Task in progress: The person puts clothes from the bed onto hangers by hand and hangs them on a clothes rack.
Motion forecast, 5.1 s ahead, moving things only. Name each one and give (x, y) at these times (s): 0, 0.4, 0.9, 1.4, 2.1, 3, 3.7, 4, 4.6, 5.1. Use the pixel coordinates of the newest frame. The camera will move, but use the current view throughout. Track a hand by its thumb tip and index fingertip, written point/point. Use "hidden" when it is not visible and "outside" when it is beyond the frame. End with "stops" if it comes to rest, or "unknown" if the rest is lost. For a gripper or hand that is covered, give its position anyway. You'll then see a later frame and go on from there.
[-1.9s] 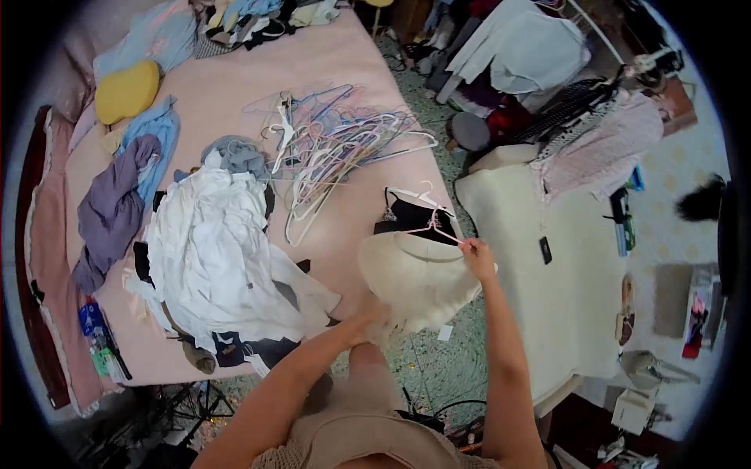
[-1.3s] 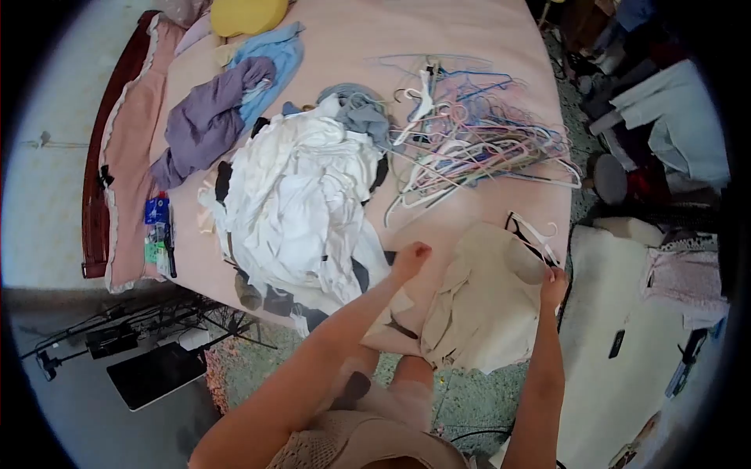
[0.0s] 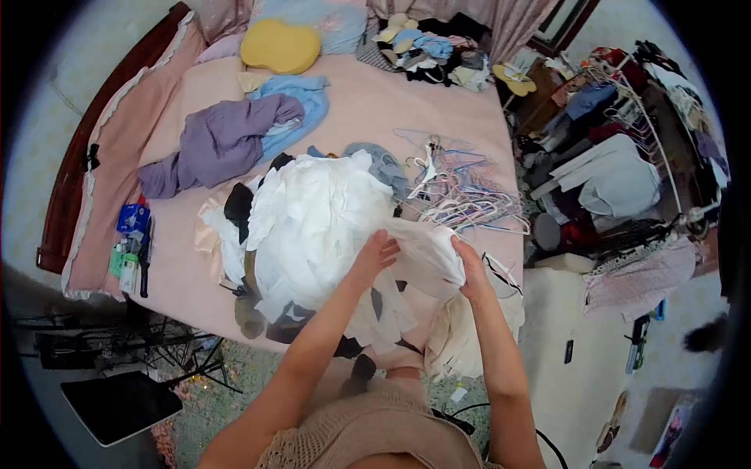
white sheer-sleeved top: (420, 258) (444, 276) (406, 246) (416, 254) (441, 247) (433, 272) (393, 290) (389, 300) (386, 305) (381, 307)
left hand: (389, 238)/(386, 231) (402, 213)/(398, 202) (400, 163)/(408, 174) (419, 178)/(424, 194) (420, 167)/(424, 171) (463, 231)/(474, 225) (377, 298)/(374, 304) (374, 306)/(372, 314) (391, 260)/(390, 261) (404, 251)/(400, 254)
right hand: (454, 237)/(439, 241) (527, 257)/(508, 258) (524, 266)/(512, 269) (447, 247)/(451, 250) (502, 261)/(505, 250) (472, 266)/(480, 261) (404, 289)/(405, 277) (408, 283)/(427, 266) (428, 223)/(434, 215) (467, 209)/(470, 205)

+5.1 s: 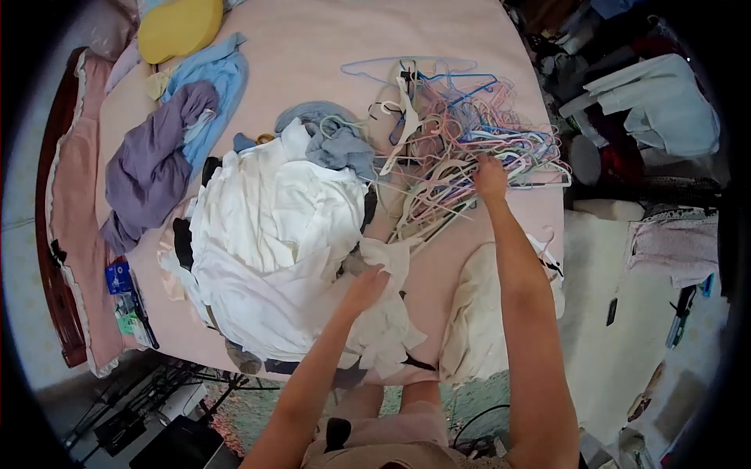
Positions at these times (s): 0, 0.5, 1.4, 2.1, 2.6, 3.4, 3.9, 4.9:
white sheer-sleeved top: (385, 305) (388, 313) (380, 410) outside outside outside (447, 468) (427, 464)
pink wire hanger: (475, 170) (479, 191) (372, 359) outside outside outside outside outside
left hand: (384, 273)/(382, 268) (383, 280)/(380, 273) (366, 367)/(386, 349) (270, 400)/(266, 390) (276, 446)/(263, 435) outside outside outside
right hand: (478, 168)/(482, 160) (502, 197)/(500, 188) (431, 393)/(425, 374) outside outside outside/(583, 458) (592, 413)/(604, 401) (595, 421)/(586, 418)

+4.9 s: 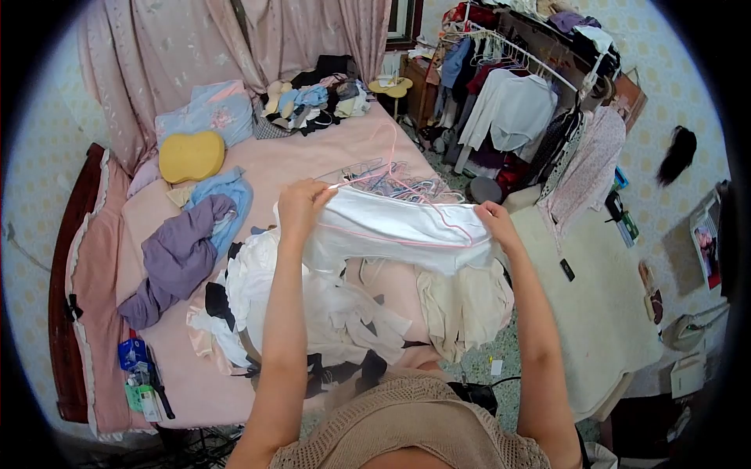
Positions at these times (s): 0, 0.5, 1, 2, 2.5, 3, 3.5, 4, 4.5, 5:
white sheer-sleeved top: (393, 232) (387, 221) (393, 214) (404, 211) (416, 204) (418, 202) (416, 204) (412, 216) (410, 212) (472, 259)
pink wire hanger: (393, 205) (383, 188) (394, 179) (436, 169) (441, 167) (431, 164) (429, 161) (420, 170) (419, 173) (476, 233)
left hand: (335, 192)/(328, 191) (337, 189)/(331, 189) (338, 186)/(337, 185) (328, 191)/(337, 191) (345, 232)/(338, 226) (358, 193)/(338, 189) (369, 200)/(364, 187) (357, 183)/(352, 181) (352, 184)/(347, 182) (404, 255)/(410, 250)
right hand: (478, 209)/(480, 218) (450, 224)/(448, 233) (455, 184)/(458, 188) (489, 185)/(487, 191) (499, 181)/(497, 190) (490, 179)/(490, 184) (488, 179)/(489, 182) (484, 182)/(489, 178) (483, 189)/(498, 182) (526, 238)/(529, 242)

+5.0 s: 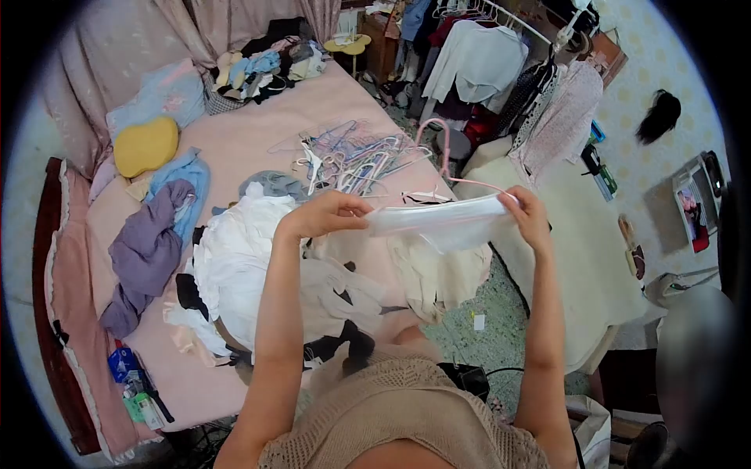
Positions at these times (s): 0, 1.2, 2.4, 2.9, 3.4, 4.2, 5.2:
white sheer-sleeved top: (444, 223) (436, 242) (441, 234) (457, 226) (506, 240) (573, 222) (542, 120)
pink wire hanger: (446, 193) (435, 211) (440, 208) (458, 200) (514, 208) (595, 202) (551, 107)
cream top on pink hanger: (441, 272) (441, 272) (451, 254) (469, 239) (529, 266) hidden (610, 138)
black camisole on white hanger: (422, 198) (422, 198) (434, 196) (468, 194) (527, 199) (609, 203) (574, 125)
left hand: (366, 225)/(372, 218) (409, 213)/(409, 210) (439, 191)/(436, 192) (460, 177)/(459, 184) (535, 173)/(531, 176) (622, 184)/(619, 188) (573, 97)/(574, 101)
right hand: (504, 196)/(507, 200) (462, 216)/(463, 218) (462, 211)/(464, 210) (479, 216)/(481, 215) (533, 229)/(536, 226) (612, 232)/(613, 232) (580, 145)/(579, 145)

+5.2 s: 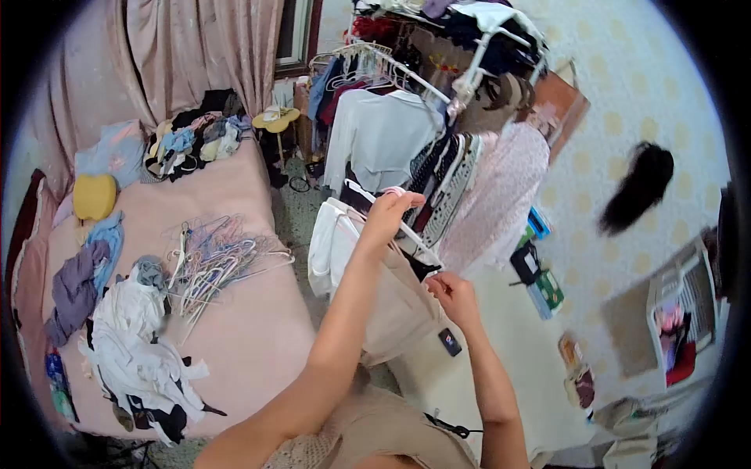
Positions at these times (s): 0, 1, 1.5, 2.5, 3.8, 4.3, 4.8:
white sheer-sleeved top: (334, 246) (374, 109) (385, 91) (356, 92) (376, 98) (373, 83) (363, 91)
pink wire hanger: (364, 219) (389, 101) (395, 76) (372, 90) (401, 85) (395, 76) (393, 81)
cream top on pink hanger: (393, 305) (387, 97) (387, 73) (356, 88) (365, 83) (386, 91) (383, 94)
black camisole on white hanger: (408, 246) (396, 107) (405, 83) (378, 57) (370, 52) stops
left hand: (410, 193)/(423, 199) (398, 99)/(406, 110) (413, 87)/(417, 100) (402, 96)/(396, 106) (433, 81)/(430, 91) (436, 84)/(425, 91) (432, 92)/(422, 93)
right hand: (429, 279)/(432, 276) (393, 135)/(390, 140) (414, 118)/(411, 123) (393, 90)/(393, 99) (400, 115)/(400, 124) (409, 117)/(406, 124) (403, 121)/(402, 127)

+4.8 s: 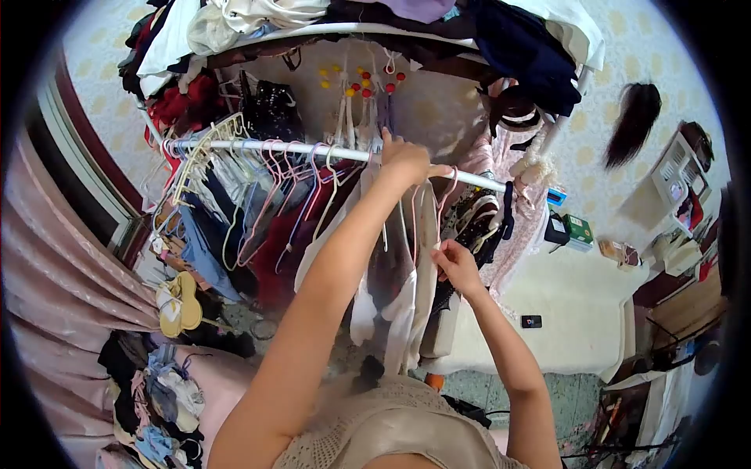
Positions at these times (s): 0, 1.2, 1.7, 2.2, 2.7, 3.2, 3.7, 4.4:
white sheer-sleeved top: (399, 299) (373, 278) (373, 278) (373, 278) (373, 278) (373, 278) (370, 285) (352, 276)
pink wire hanger: (413, 223) (396, 215) (396, 215) (396, 215) (396, 215) (396, 215) (387, 190) (367, 208)
cream top on pink hanger: (427, 270) (419, 264) (409, 252) (409, 252) (409, 252) (409, 252) (409, 252) (440, 238)
black camisole on white hanger: (381, 258) (381, 258) (371, 223) (371, 215) (362, 225) (352, 227) stops
left hand: (449, 176)/(413, 175) (355, 174)/(353, 170) (369, 190)/(375, 189) (359, 187)/(341, 168) (351, 203)/(351, 182) (341, 188)/(337, 178) (379, 212)/(383, 203) (407, 232)/(402, 225)
right hand: (433, 250)/(438, 259) (433, 219)/(439, 208) (401, 178)/(407, 158) (404, 175)/(411, 164) (409, 178)/(412, 166) (419, 175)/(428, 168) (434, 185)/(435, 165) (417, 181)/(423, 168)

